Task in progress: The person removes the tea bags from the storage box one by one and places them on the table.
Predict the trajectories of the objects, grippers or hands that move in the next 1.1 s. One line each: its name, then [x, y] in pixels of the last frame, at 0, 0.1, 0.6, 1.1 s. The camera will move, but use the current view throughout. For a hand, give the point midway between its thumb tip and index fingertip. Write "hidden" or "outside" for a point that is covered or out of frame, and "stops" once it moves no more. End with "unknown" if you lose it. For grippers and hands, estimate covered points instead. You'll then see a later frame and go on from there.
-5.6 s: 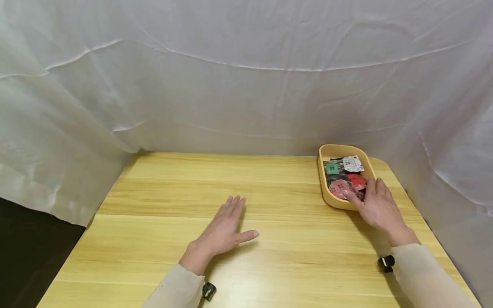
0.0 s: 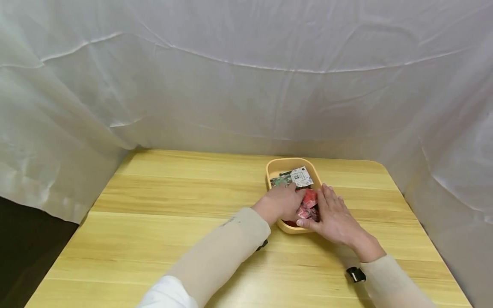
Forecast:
pink and black tea bag: [302, 208] [302, 208] [302, 203] [301, 186]
left hand: [307, 205] [306, 206] [309, 205] [306, 187]

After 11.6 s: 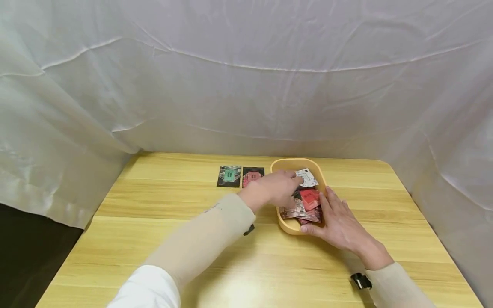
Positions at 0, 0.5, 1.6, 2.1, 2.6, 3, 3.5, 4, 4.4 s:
beige and black tea bag: [293, 208] [300, 210] [302, 210] [303, 210] [304, 208] [305, 207] [307, 206] [306, 191] [294, 178]
left hand: [300, 193] [303, 207] [301, 206] [307, 207] [309, 208] [307, 206] [311, 207] [309, 195] [299, 181]

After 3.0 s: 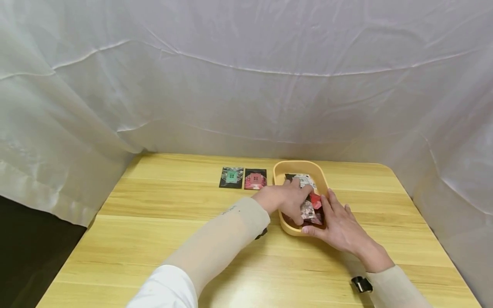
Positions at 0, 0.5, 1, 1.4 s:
beige and black tea bag: [307, 209] [308, 208] [307, 193] [296, 180]
left hand: [309, 207] [312, 209] [311, 196] [301, 183]

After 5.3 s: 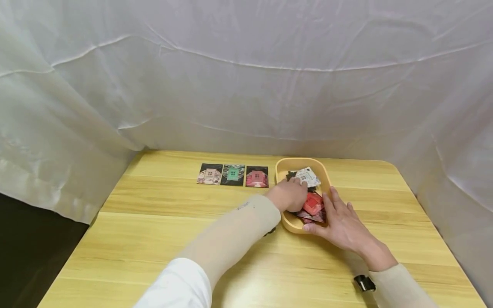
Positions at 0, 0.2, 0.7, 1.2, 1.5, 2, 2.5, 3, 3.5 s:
white and black tea bag: [306, 178] [307, 179] [301, 186] [308, 189] [308, 190] [307, 190] [308, 188] [309, 174] [301, 166]
left hand: [306, 190] [310, 199] [313, 209] [304, 189] [308, 191] [306, 194] [311, 197] [314, 184] [304, 178]

